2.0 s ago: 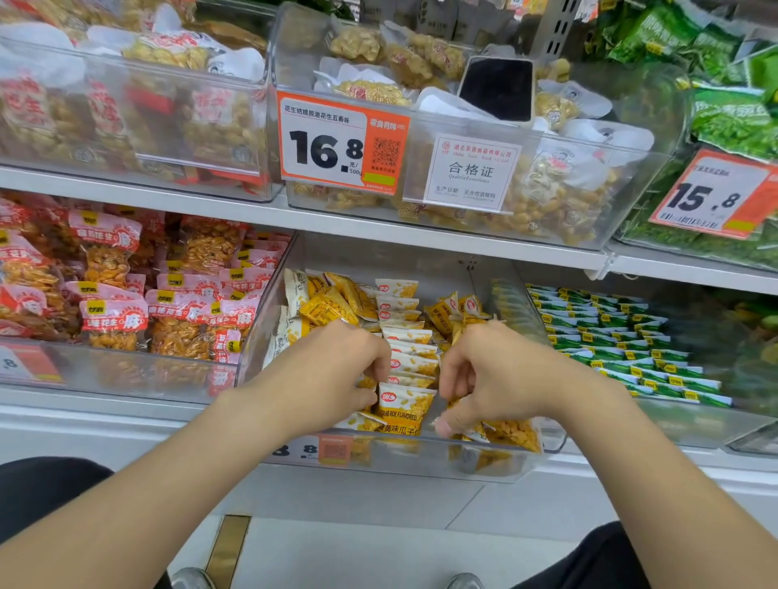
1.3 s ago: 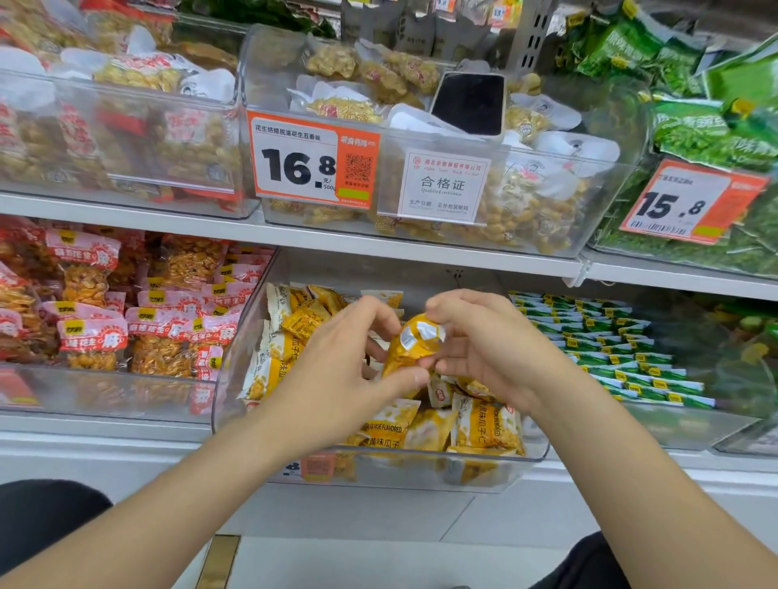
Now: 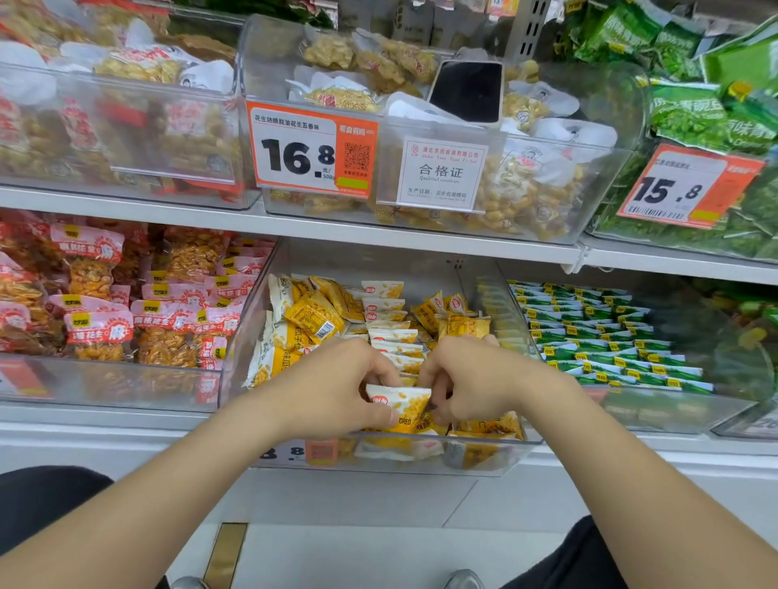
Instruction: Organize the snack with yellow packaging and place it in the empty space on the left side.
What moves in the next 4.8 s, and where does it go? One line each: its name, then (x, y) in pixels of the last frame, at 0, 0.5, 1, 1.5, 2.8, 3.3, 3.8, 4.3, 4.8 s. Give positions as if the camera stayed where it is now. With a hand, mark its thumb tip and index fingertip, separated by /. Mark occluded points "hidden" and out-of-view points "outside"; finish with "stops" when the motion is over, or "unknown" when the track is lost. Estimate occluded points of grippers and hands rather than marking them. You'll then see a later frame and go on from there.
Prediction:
yellow and white snack packet: (399, 407) (402, 420) (400, 427) (405, 424) (392, 425) (392, 425) (379, 424) (398, 421) (393, 421)
left hand: (400, 412)/(396, 406) (394, 422)/(393, 412) (365, 387)/(375, 403) (402, 411)/(377, 327) (393, 439)/(360, 329) (392, 440)/(365, 331) (392, 441)/(359, 333) (403, 424)/(379, 337) (414, 418)/(410, 345)
right hand: (435, 418)/(437, 410) (459, 355)/(454, 353) (492, 338)/(463, 324) (403, 356)/(431, 311) (379, 317)/(397, 318) (366, 330)/(389, 325) (377, 428)/(398, 365) (439, 330)/(428, 325) (406, 339)/(406, 314)

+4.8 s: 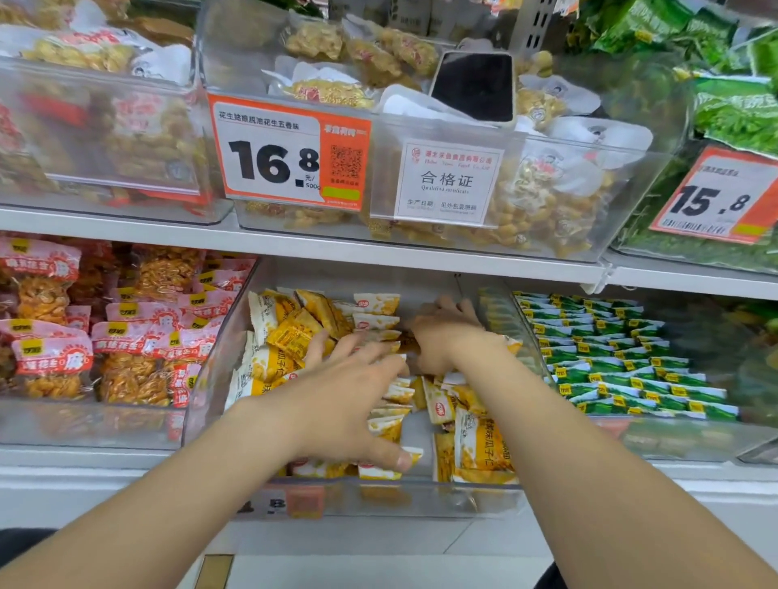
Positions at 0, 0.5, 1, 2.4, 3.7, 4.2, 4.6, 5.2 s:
yellow and white snack packet: (391, 461) (397, 465) (369, 461) stops
yellow and white snack packet: hidden hidden hidden hidden hidden (455, 342) (374, 348) (339, 343)
left hand: (415, 460)/(409, 371) (384, 474)/(379, 444) (339, 432)/(346, 437) (401, 338)/(385, 326) (417, 374)/(392, 321) (430, 381)/(421, 310) (385, 363)/(387, 306) (368, 356)/(335, 337)
right hand: (405, 360)/(404, 330) (425, 338)/(436, 313) (433, 359)/(447, 338) (457, 304)/(452, 291) (449, 323)/(450, 297) (471, 323)/(475, 317) (452, 332)/(435, 322) (421, 378)/(421, 357)

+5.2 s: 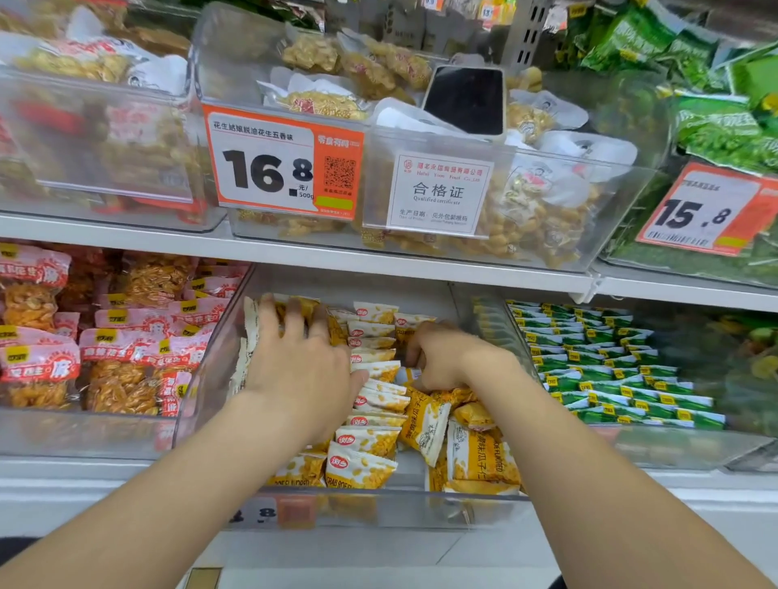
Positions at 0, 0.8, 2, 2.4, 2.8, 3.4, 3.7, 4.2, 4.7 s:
yellow and white snack packet: (330, 353) (285, 349) stops
yellow and white snack packet: hidden (405, 347) (410, 333) stops
left hand: (360, 365)/(327, 345) (395, 356)/(389, 352) (403, 399)/(381, 386) (401, 396)/(378, 388) (398, 398)/(381, 384) (391, 397)/(374, 389) (391, 398)/(372, 389) (392, 395)/(384, 382) (387, 387)/(401, 380)
right hand: (413, 387)/(413, 365) (426, 373)/(437, 346) (424, 343)/(411, 318) (414, 335)/(409, 323) (417, 326)/(430, 332) (421, 354)/(413, 327) (408, 362)/(402, 340) (445, 374)/(440, 352) (456, 385)/(436, 355)

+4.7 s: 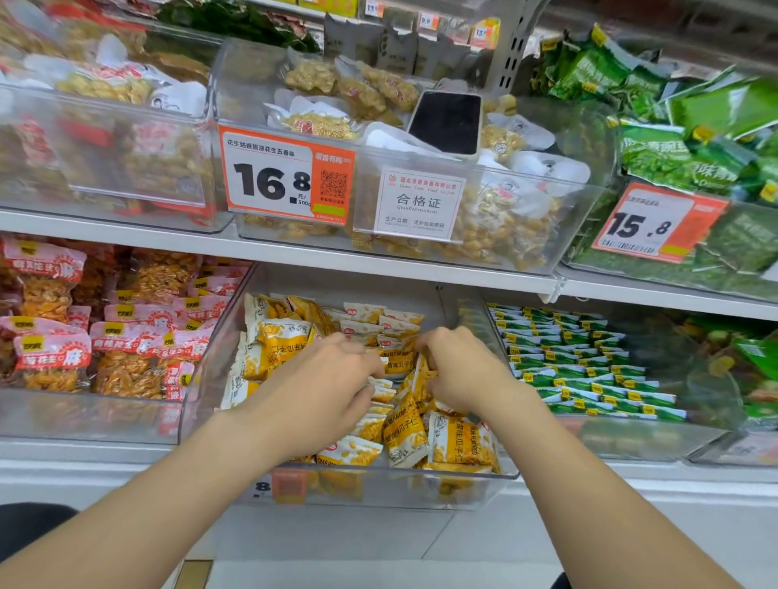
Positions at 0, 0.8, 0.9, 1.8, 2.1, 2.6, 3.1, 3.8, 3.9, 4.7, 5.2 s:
yellow and white snack packet: (419, 379) (385, 346) (386, 352) (403, 351) stops
yellow and white snack packet: hidden hidden hidden hidden hidden hidden (426, 354) (400, 345) (423, 335) (395, 371) (394, 372)
left hand: (374, 376)/(387, 370) (370, 336)/(362, 337) (374, 337)/(367, 337) (372, 392)/(369, 392) (377, 392)/(381, 385) (372, 393)/(371, 395) (378, 391)/(383, 384) (386, 336)/(389, 332) (375, 334)/(379, 327) (385, 398)/(362, 398) (380, 407)/(362, 391)
right hand: (439, 379)/(422, 352) (379, 362)/(378, 340) (383, 366)/(381, 343) (424, 357)/(401, 339) (401, 369)/(407, 329) (413, 392)/(417, 368) (445, 364)/(427, 339) (399, 353)/(400, 340) (417, 344)/(421, 321) (391, 389)/(424, 339) (385, 416)/(407, 395)

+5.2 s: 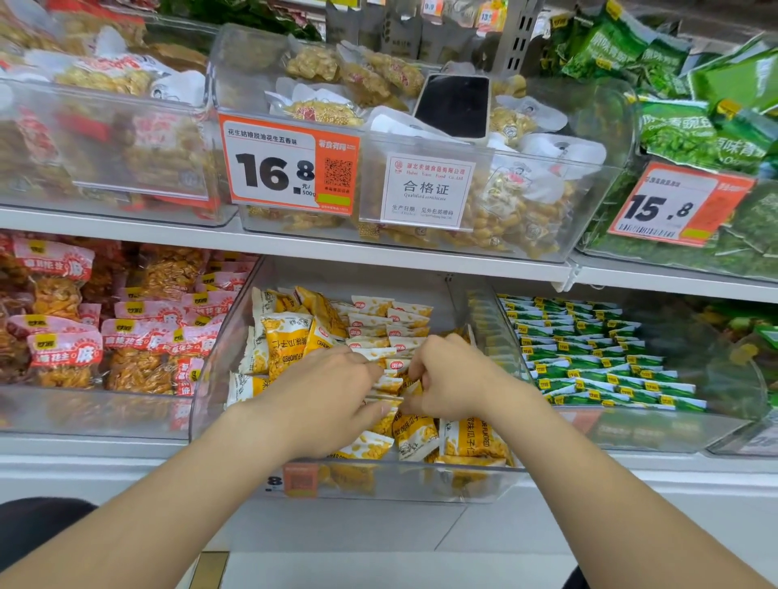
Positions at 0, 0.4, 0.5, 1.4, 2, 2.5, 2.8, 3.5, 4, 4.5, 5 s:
yellow and white snack packet: (416, 434) (429, 417) (430, 400) (413, 385) (422, 376) hidden hidden hidden hidden hidden hidden
yellow and white snack packet: hidden hidden hidden hidden (450, 374) (443, 352) (427, 343) (435, 336) (461, 351) (415, 378) (417, 399)
left hand: (390, 400)/(372, 385) (389, 399)/(375, 380) (388, 399)/(376, 380) (380, 404)/(373, 377) (422, 408)/(402, 410) (443, 373)/(424, 337) (432, 367)/(425, 340) (435, 368)/(426, 337) (400, 379)/(400, 348) (380, 413)/(373, 400) (388, 403)/(385, 383)
right hand: (395, 410)/(417, 388) (421, 395)/(430, 382) (421, 381)/(432, 368) (417, 396)/(431, 374) (459, 365)/(447, 339) (432, 357)/(432, 334) (420, 325)/(415, 335) (436, 338)/(434, 327) (461, 359)/(450, 337) (426, 382)/(417, 364) (416, 410)/(430, 389)

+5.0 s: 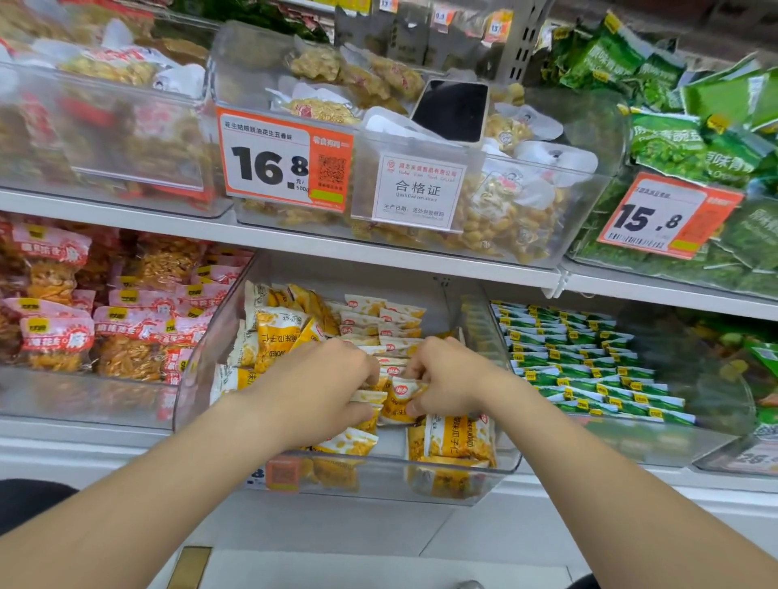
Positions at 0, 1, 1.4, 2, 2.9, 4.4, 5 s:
yellow and white snack packet: (458, 437) (436, 416) (369, 366) (366, 367) (352, 326) (362, 319) (362, 319)
yellow and white snack packet: hidden hidden (440, 440) (445, 429) (375, 309) (397, 437) (397, 437)
yellow and white snack packet: hidden hidden (443, 468) (443, 468) (443, 468) (442, 453) (410, 382)
left hand: (374, 402)/(373, 382) (404, 407)/(418, 366) (385, 373)/(379, 352) (369, 361)/(354, 343) (362, 317)/(349, 302) (378, 397)/(382, 404) (395, 365)/(395, 352)
right hand: (403, 411)/(418, 390) (447, 400)/(445, 391) (429, 375)/(441, 366) (443, 433)/(441, 386) (393, 309)/(384, 315) (444, 457)/(437, 450) (408, 389)/(406, 363)

